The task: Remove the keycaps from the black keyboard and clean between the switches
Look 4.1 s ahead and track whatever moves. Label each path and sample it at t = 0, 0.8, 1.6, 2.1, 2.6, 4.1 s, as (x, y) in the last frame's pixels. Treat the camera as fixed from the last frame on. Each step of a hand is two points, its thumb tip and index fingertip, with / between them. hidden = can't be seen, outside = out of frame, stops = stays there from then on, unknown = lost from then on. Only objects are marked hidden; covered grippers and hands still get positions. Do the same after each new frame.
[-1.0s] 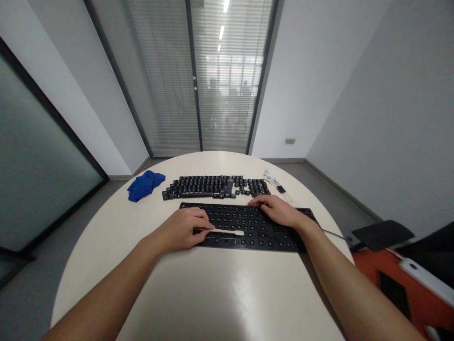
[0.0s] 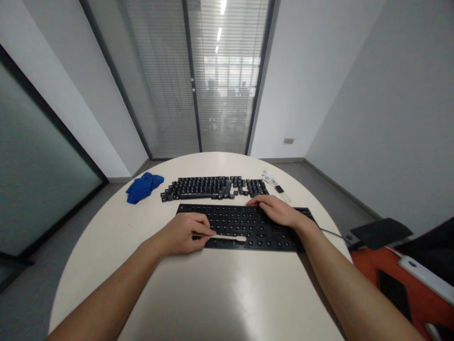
cream toothbrush: (221, 237) (215, 233) (221, 236) (212, 235) (214, 233) (212, 212)
black keyboard base without keycaps: (245, 226) (245, 226) (251, 228) (255, 230) stops
left hand: (207, 237)/(218, 237) (202, 233)/(212, 233) (210, 234)/(218, 234) (201, 234)/(210, 236) (205, 229)/(211, 229) (201, 211)/(206, 211)
right hand: (259, 204)/(248, 207) (255, 211)/(243, 207) (257, 210)/(250, 209) (252, 212)/(243, 210) (252, 213)/(243, 211) (247, 208)/(238, 210)

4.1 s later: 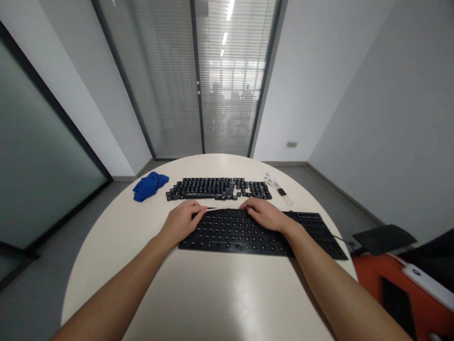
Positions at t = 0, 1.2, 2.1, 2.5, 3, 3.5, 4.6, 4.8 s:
cream toothbrush: (215, 211) (219, 222) (218, 233) (210, 223) (207, 215) (210, 223) (218, 240) (215, 240)
left hand: (205, 210)/(209, 210) (213, 222)/(218, 223) (211, 232)/(218, 233) (202, 223)/(208, 223) (201, 217)/(205, 217) (204, 225)/(211, 225) (208, 240)/(217, 241) (205, 240)/(213, 241)

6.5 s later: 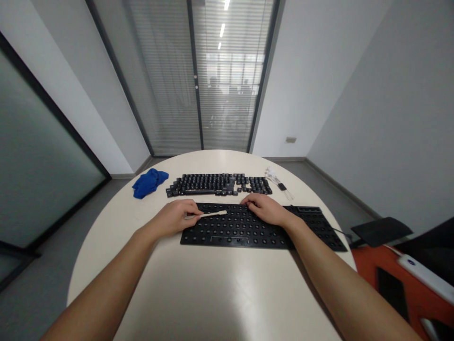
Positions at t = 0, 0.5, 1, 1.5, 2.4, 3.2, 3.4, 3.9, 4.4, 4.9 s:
cream toothbrush: (206, 215) (204, 208) (200, 208) (208, 214) (198, 207) (205, 217) (206, 218) (208, 223) (208, 225) (212, 231)
left hand: (200, 217)/(204, 217) (199, 211)/(203, 212) (194, 210)/(197, 211) (202, 217)/(207, 217) (192, 210)/(195, 211) (197, 219)/(202, 221) (198, 220)/(203, 222) (199, 225)/(206, 225) (197, 228)/(205, 228) (201, 234)/(209, 235)

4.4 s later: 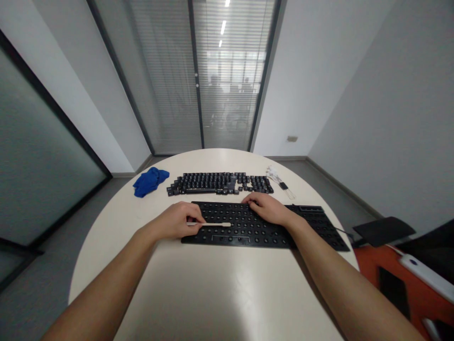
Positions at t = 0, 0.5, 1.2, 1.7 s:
cream toothbrush: (209, 224) (213, 231) (215, 234) (221, 235)
left hand: (198, 227)/(206, 228) (202, 233)/(210, 234) (204, 235)/(211, 237) (210, 236)/(220, 237)

